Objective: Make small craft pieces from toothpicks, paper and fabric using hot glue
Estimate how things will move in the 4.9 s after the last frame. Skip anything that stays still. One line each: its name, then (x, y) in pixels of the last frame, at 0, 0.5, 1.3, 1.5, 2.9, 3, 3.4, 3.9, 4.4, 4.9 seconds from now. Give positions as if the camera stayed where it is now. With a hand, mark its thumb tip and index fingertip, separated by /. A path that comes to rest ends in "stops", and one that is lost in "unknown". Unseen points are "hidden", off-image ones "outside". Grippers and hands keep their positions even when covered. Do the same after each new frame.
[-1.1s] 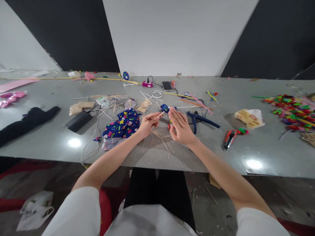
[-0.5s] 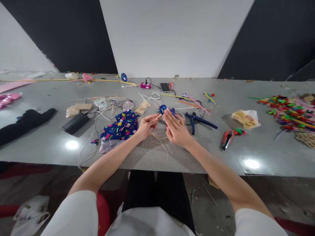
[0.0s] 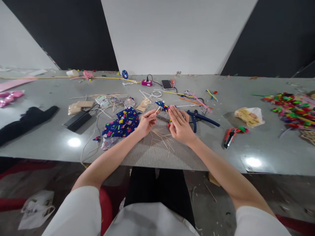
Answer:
small blue floral fabric umbrella on a toothpick: (162, 106) (161, 105) (163, 114) (167, 118) (160, 116) (160, 115) (160, 117) (160, 116) (157, 118) (158, 121)
left hand: (157, 114)/(157, 110) (157, 114)/(158, 110) (159, 118)/(160, 117) (162, 122)/(164, 121) (156, 116)/(157, 116) (156, 116)/(156, 116) (155, 117)/(156, 116) (156, 115)/(155, 115) (156, 112)/(155, 115) (158, 115)/(157, 116)
right hand: (173, 124)/(170, 110) (171, 125)/(168, 111) (172, 119)/(173, 113) (173, 116)/(173, 116) (162, 141)/(165, 138) (162, 140)/(165, 140) stops

